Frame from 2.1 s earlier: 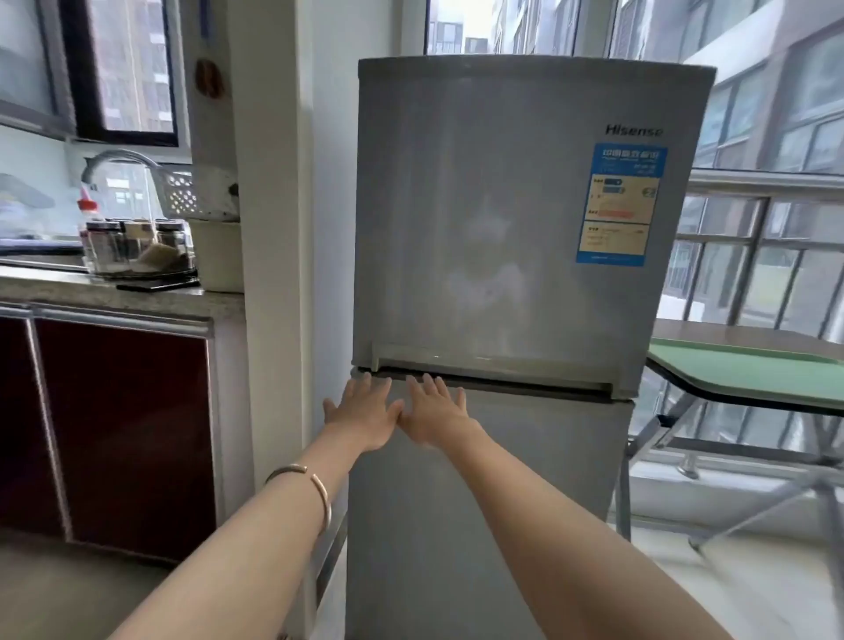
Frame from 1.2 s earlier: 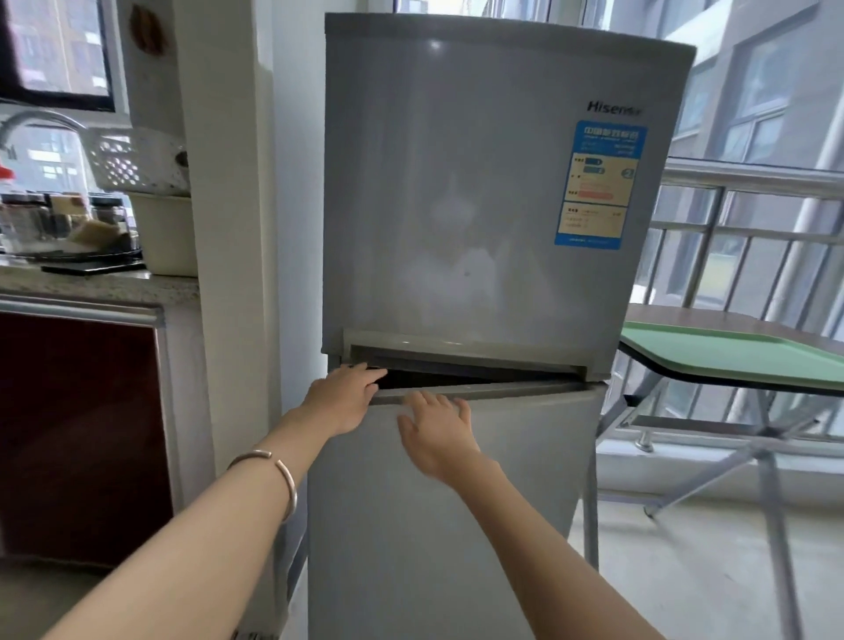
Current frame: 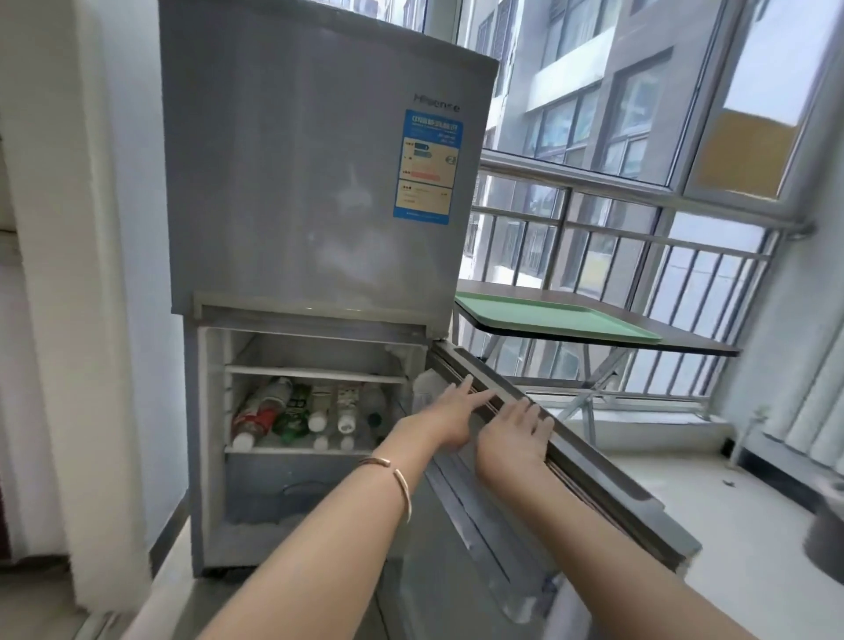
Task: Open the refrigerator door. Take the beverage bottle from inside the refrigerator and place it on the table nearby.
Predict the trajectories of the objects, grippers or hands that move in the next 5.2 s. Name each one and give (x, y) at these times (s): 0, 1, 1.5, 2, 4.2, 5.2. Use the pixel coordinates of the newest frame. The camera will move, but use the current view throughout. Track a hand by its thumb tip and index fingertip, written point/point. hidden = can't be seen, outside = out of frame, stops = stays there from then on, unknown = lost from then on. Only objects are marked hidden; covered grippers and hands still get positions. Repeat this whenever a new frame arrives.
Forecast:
lower refrigerator door: (508, 541) (544, 544) (514, 474) stops
green-label water bottle: (374, 404) (374, 404) (374, 404) (371, 400) (496, 247) (493, 263)
left hand: (448, 433)/(493, 388) (496, 415)/(529, 385) (340, 402)/(344, 407) (334, 406)/(339, 408) (511, 245)/(493, 274) (325, 400)/(323, 412)
right hand: (499, 435)/(518, 399) (530, 429)/(558, 387) (351, 408)/(359, 399) (360, 429)/(367, 414) (500, 263)/(498, 276) (344, 427)/(344, 411)

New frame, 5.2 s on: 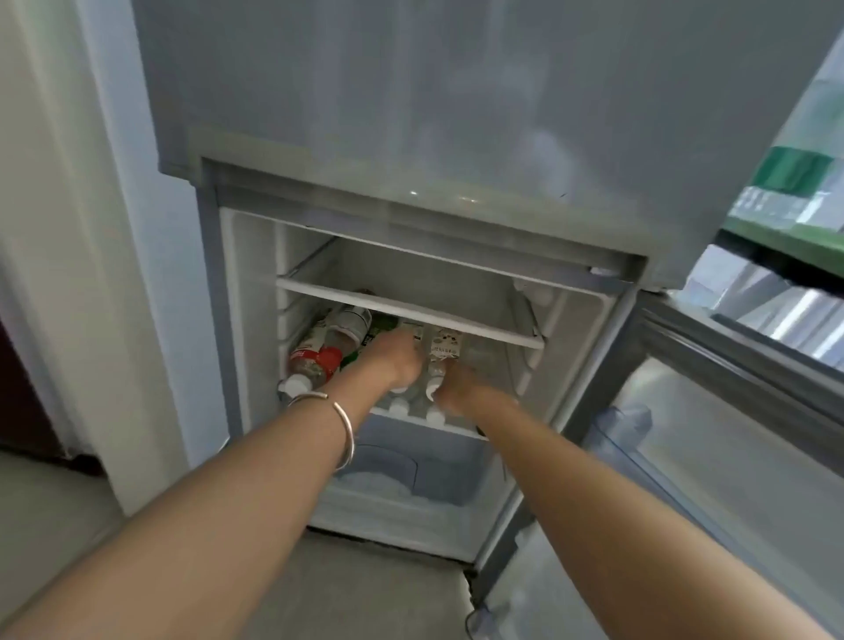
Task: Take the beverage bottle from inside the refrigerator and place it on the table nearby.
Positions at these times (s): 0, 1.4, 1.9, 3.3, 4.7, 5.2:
yellow-label bottle with white cap: (442, 358) (628, 306) outside outside stops
pale tea bottle with green neck band: (410, 337) (410, 337) (410, 337) (410, 337) (417, 348) (695, 351)
left hand: (413, 354)/(409, 370) (659, 291)/(614, 234) outside (782, 130)/(739, 198) (408, 358)/(402, 337) (727, 359)/(682, 272)
right hand: (437, 398)/(439, 370) (696, 248)/(734, 166) outside (700, 193)/(711, 194) (420, 348)/(423, 320) (790, 146)/(758, 81)

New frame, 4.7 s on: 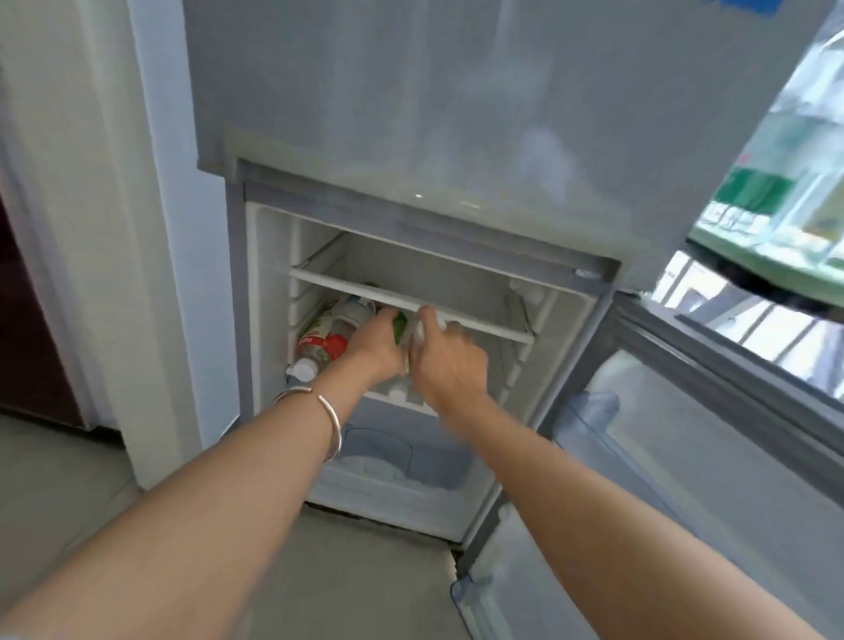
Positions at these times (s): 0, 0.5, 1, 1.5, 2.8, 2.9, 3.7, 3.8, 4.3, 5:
pale tea bottle with green neck band: (417, 337) (673, 344) outside outside hidden hidden hidden hidden outside outside
red-capped water bottle: (347, 323) (347, 323) (347, 323) (347, 323) (347, 323) (347, 323) (355, 320) (359, 320) (488, 401) outside
left hand: (408, 346)/(403, 328) (655, 343)/(631, 275) outside outside (379, 354)/(378, 348) (360, 357)/(371, 339) (330, 345)/(330, 342) (337, 350)/(336, 342) (504, 413)/(512, 349) outside
right hand: (420, 338)/(423, 313) (694, 186)/(687, 132) outside outside (409, 372)/(407, 372) (396, 382)/(392, 377) (365, 344)/(358, 324) (365, 348)/(353, 326) (483, 310)/(488, 281) outside

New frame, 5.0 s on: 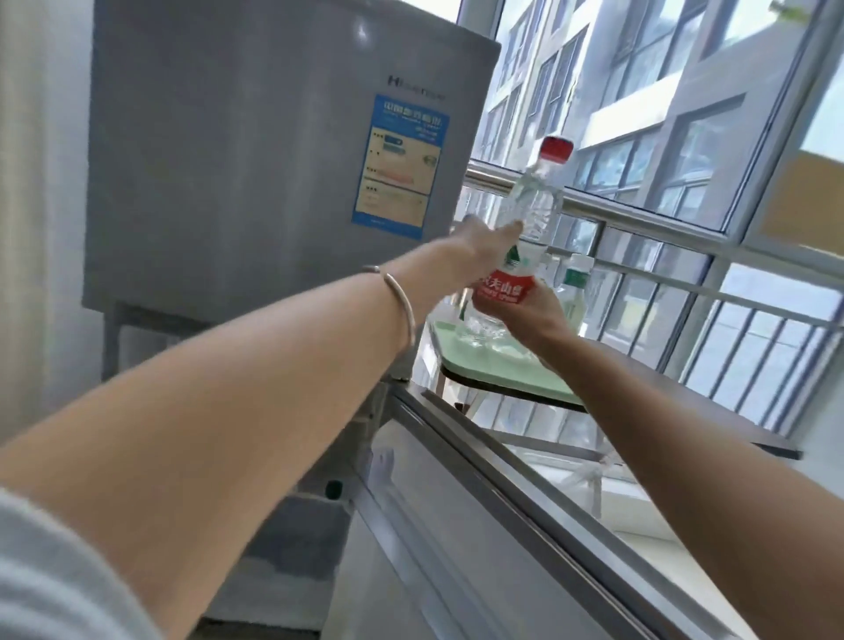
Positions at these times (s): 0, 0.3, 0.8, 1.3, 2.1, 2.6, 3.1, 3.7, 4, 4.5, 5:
red-capped water bottle: (520, 244) (513, 275) (505, 284) (503, 293) stops
clear bottle with dark green cap: (335, 483) (335, 483) (335, 483) (335, 483) (334, 471) (326, 448) (294, 451) (527, 254) (548, 289) (537, 298) (527, 303)
left hand: (526, 226)/(488, 235) (506, 253)/(497, 301) (501, 283)/(499, 322) (331, 353)/(320, 375) (283, 452)/(284, 459) (272, 451)/(278, 450) (315, 449)/(326, 410) (545, 231)/(510, 218) (543, 283)/(523, 300) (535, 304)/(521, 315) (291, 394)/(301, 407)
right hand: (470, 304)/(483, 289) (472, 326)/(481, 330) (477, 332)/(485, 332) (294, 375)/(319, 368) (316, 500)/(327, 485) (316, 466)/(318, 446) (317, 367)/(330, 361) (467, 315)/(503, 289) (497, 327)/(534, 329) (516, 329)/(551, 324) (302, 388)/(310, 394)

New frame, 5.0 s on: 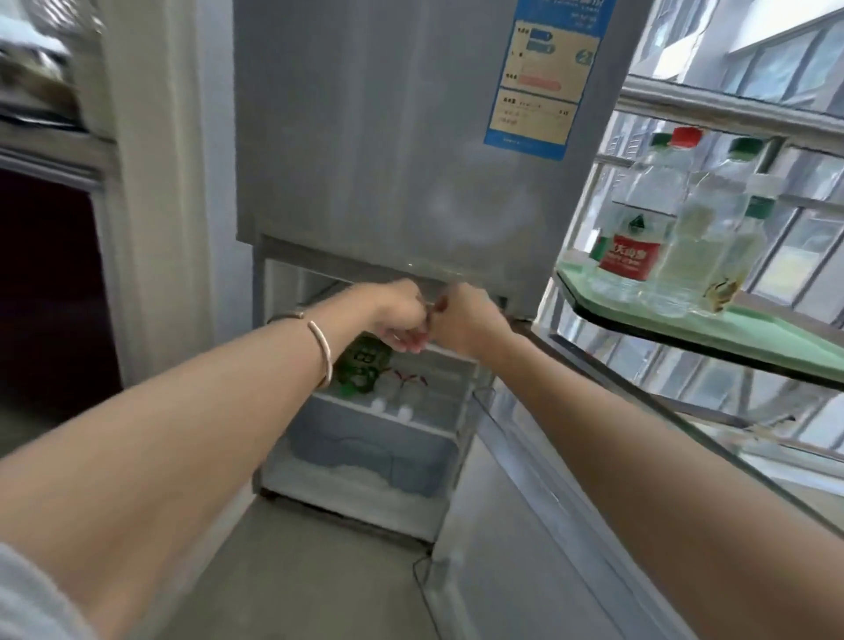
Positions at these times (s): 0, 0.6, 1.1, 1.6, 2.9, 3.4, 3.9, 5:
white-capped water bottle with red motif: (411, 395) (407, 388) (418, 375) (425, 361) (769, 235) (754, 251) stops
white-capped water bottle with red motif: (385, 389) (385, 389) (385, 389) (385, 389) (385, 389) (383, 387) (380, 385) (387, 358)
left hand: (418, 325)/(429, 337) (364, 400)/(370, 405) (369, 389)/(376, 392) (450, 376)/(454, 346) (765, 270)/(729, 294) (548, 229)/(551, 253) (345, 356)/(341, 371) (374, 387)/(373, 371)
right hand: (429, 319)/(435, 326) (397, 422)/(400, 402) (413, 390)/(411, 365) (433, 289)/(450, 281) (736, 292)/(737, 302) (562, 233)/(561, 230) (378, 397)/(379, 387) (386, 376)/(387, 349)

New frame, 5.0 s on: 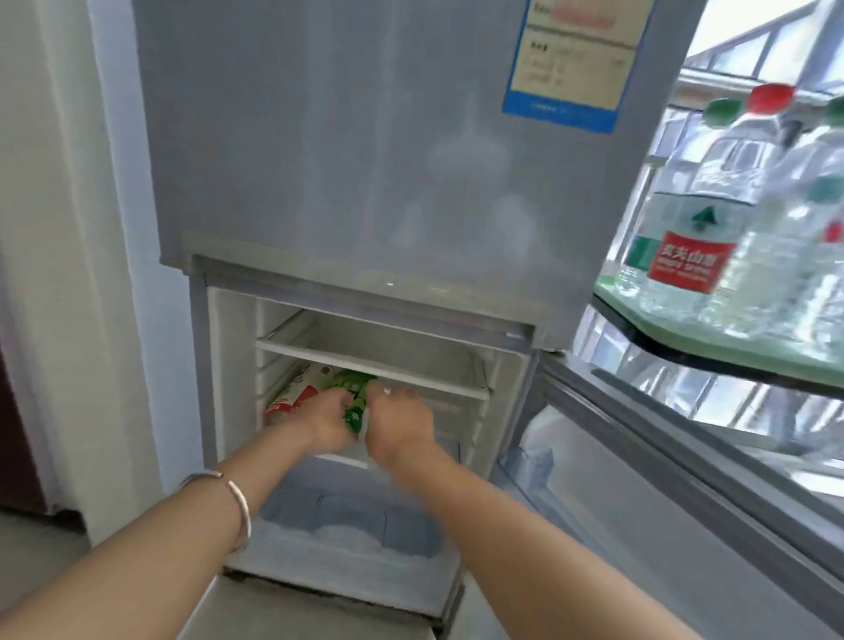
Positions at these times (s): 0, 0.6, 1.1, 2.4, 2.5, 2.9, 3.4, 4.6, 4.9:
white-capped water bottle with red motif: (378, 400) (574, 240) (782, 183) hidden hidden hidden outside stops
large green tea bottle: (353, 397) (353, 397) hidden (337, 404) (339, 404) (341, 406) (427, 465) outside outside
left hand: (365, 446)/(362, 422) (680, 205)/(616, 160) (821, 159)/(795, 223) (281, 402)/(286, 425) (278, 405)/(284, 426) (290, 413)/(290, 423) (417, 505)/(411, 409) outside outside/(839, 296)
right hand: (379, 429)/(378, 392) (522, 355)/(540, 289) (696, 252)/(734, 234) (327, 460)/(322, 431) (319, 459)/(317, 428) (348, 419)/(343, 410) (428, 350)/(437, 341) outside/(826, 303) outside

